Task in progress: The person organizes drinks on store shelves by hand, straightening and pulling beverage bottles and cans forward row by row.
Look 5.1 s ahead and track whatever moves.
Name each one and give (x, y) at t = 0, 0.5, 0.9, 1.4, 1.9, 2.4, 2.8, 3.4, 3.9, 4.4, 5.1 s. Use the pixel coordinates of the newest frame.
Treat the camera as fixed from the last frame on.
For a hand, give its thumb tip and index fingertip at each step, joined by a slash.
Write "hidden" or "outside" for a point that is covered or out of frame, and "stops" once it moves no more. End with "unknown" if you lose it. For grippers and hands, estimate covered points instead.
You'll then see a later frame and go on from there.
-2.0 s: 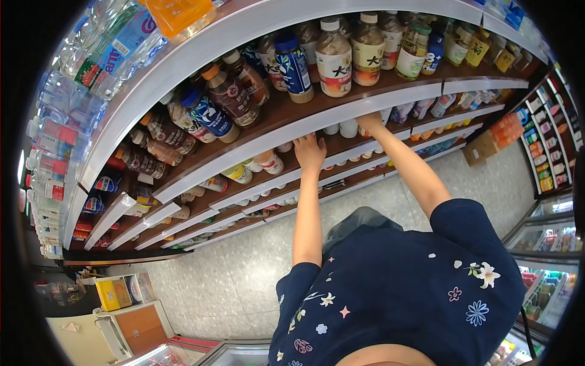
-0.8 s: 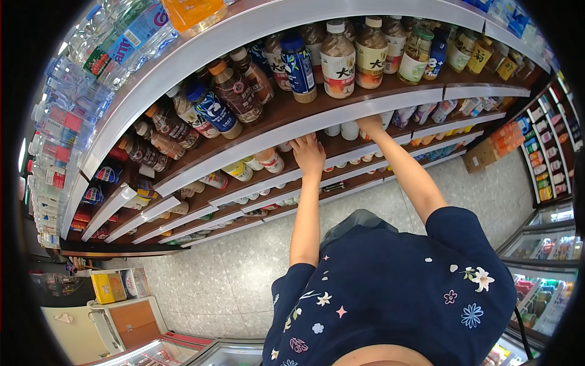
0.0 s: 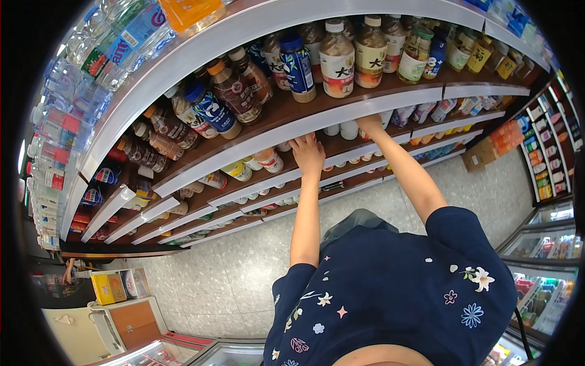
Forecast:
left hand: (319, 145)/(303, 126) (317, 144)/(305, 126) (317, 144)/(304, 126) (320, 145)/(303, 126) (317, 144)/(304, 126) (323, 142)/(306, 128) (357, 176)/(356, 176) (356, 214)/(347, 217) (389, 223)/(382, 222) (343, 158)/(326, 150) (341, 127)/(319, 124)
right hand: (353, 109)/(357, 103) (353, 108)/(356, 103) (353, 109)/(357, 103) (354, 109)/(357, 104) (354, 110)/(357, 105) (355, 110)/(357, 104) (353, 111)/(356, 107) (356, 112)/(358, 113) (353, 110)/(357, 108) (332, 124)/(333, 118) (369, 119)/(369, 117)

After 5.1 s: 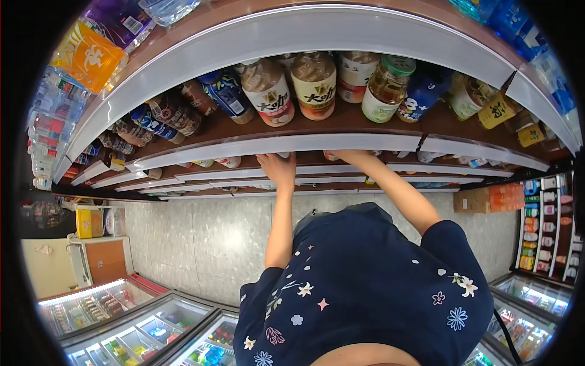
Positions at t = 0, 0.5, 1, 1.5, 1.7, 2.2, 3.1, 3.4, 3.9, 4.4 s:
red drink bottle with white cap: (331, 156) (337, 164) (331, 167) (308, 153) stops
purple-label bottle with black cap: hidden hidden hidden hidden (369, 152) (391, 151) (399, 162) (404, 161) (387, 173) (353, 155)
left hand: (291, 148)/(265, 140) (327, 147)/(317, 140) (323, 147)/(317, 144) (303, 159)/(298, 153) (316, 162)/(314, 156) (337, 167)/(333, 154) (366, 150)/(347, 139) (366, 147)/(349, 135) (357, 159)/(355, 149) (328, 163)/(328, 159)
right hand: (327, 145)/(330, 141) (350, 182)/(347, 164) (338, 176)/(341, 158) (308, 149)/(312, 142) (349, 158)/(357, 149) (383, 145)/(398, 140) (398, 173)/(401, 153) (404, 174)/(406, 154) (387, 184)/(390, 163) (345, 156)/(356, 142)

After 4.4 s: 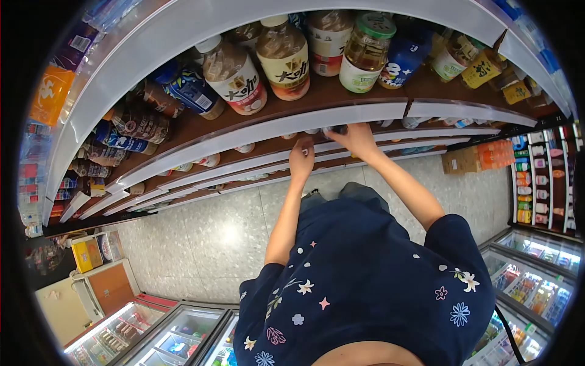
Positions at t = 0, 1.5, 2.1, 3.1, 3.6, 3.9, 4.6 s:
purple-label bottle with black cap: hidden (404, 120) (406, 126) (372, 129) (382, 125) hidden hidden
left hand: (311, 144)/(310, 139) (372, 128)/(349, 117) (373, 122)/(358, 111) (359, 136)/(356, 131) (366, 147)/(360, 135) (383, 138)/(369, 124) (397, 119)/(393, 102)
right hand: (328, 134)/(337, 117) (400, 118)/(403, 107) (404, 135)/(407, 111) (365, 135)/(376, 119) (382, 135)/(388, 124) (427, 133)/(434, 125) (433, 107)/(431, 98)

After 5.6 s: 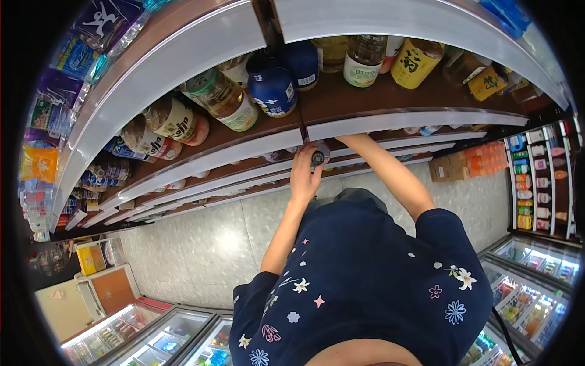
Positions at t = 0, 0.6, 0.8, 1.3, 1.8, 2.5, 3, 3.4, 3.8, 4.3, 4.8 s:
pink-label bottle with dark cap: (317, 155) (321, 160) (329, 148) (345, 137) hidden hidden hidden hidden hidden hidden hidden
yellow drink bottle with white cap: hidden hidden hidden hidden (411, 129) (414, 132) (415, 146) (378, 134) hidden hidden hidden
left hand: (324, 161)/(317, 149) (325, 168)/(319, 153) (334, 155)/(326, 141) (345, 125)/(343, 116) (375, 133)/(364, 118) (392, 130)/(382, 119) (396, 126)/(391, 118) (353, 151)/(349, 146) (341, 163)/(339, 159) (354, 187)/(352, 179) (351, 193)/(350, 185)
right hand: (322, 119)/(323, 110) (320, 125)/(322, 115) (347, 134)/(352, 121) (387, 131)/(394, 119) (408, 120)/(413, 110) (411, 134)/(417, 121) (416, 150)/(422, 135) (376, 136)/(381, 123) (373, 137)/(380, 129) (369, 222)/(377, 230) (390, 221)/(387, 227)

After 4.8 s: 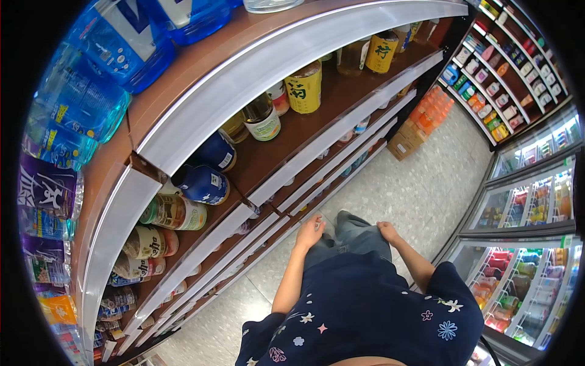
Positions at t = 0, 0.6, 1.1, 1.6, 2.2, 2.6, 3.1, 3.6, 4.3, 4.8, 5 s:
bottle with white and green cap: hidden hidden (375, 112) (373, 117) (388, 132) (357, 130) hidden hidden hidden hidden hidden
purple-label bottle with black cap: hidden hidden hidden hidden hidden hidden hidden hidden (338, 164) (347, 161) (349, 146)
left hand: (325, 223)/(320, 216) (332, 164)/(324, 159) (354, 129)/(342, 126) (364, 118)/(356, 110) (377, 109)/(367, 110) (345, 151)/(335, 150) (331, 151)/(321, 145) (335, 142)/(330, 136) (344, 178)/(341, 163) (355, 170)/(347, 156) (355, 154)/(347, 141)
right hand: (376, 224)/(376, 230) (375, 166)/(373, 163) (368, 115)/(369, 106) (372, 120)/(371, 107) (388, 136)/(387, 125) (358, 134)/(354, 121) (348, 136)/(348, 123) (369, 154)/(369, 147) (332, 131)/(331, 124) (331, 138)/(331, 130) (361, 138)/(361, 132)

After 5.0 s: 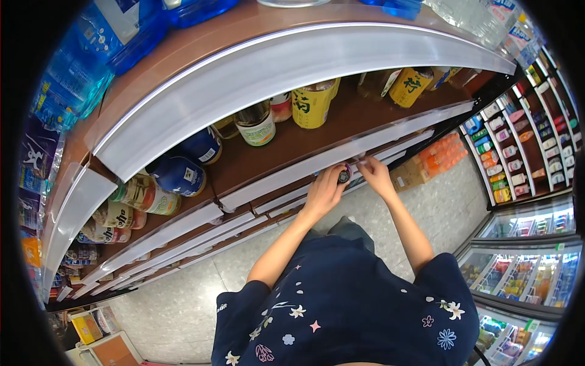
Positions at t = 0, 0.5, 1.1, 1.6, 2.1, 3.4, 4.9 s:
purple-label bottle with black cap: (343, 174) (364, 156) hidden hidden hidden hidden hidden
left hand: (346, 184)/(343, 168) (359, 152)/(352, 144) (388, 140)/(385, 132) (376, 145)/(371, 137) (396, 132)/(396, 128) (382, 179)/(376, 176) (355, 226)/(345, 221)
right hand: (359, 167)/(362, 161) (391, 171)/(390, 167) (390, 135)/(392, 126) (394, 129)/(394, 117) (421, 142)/(422, 130) (387, 130)/(388, 121) (398, 198)/(397, 194)

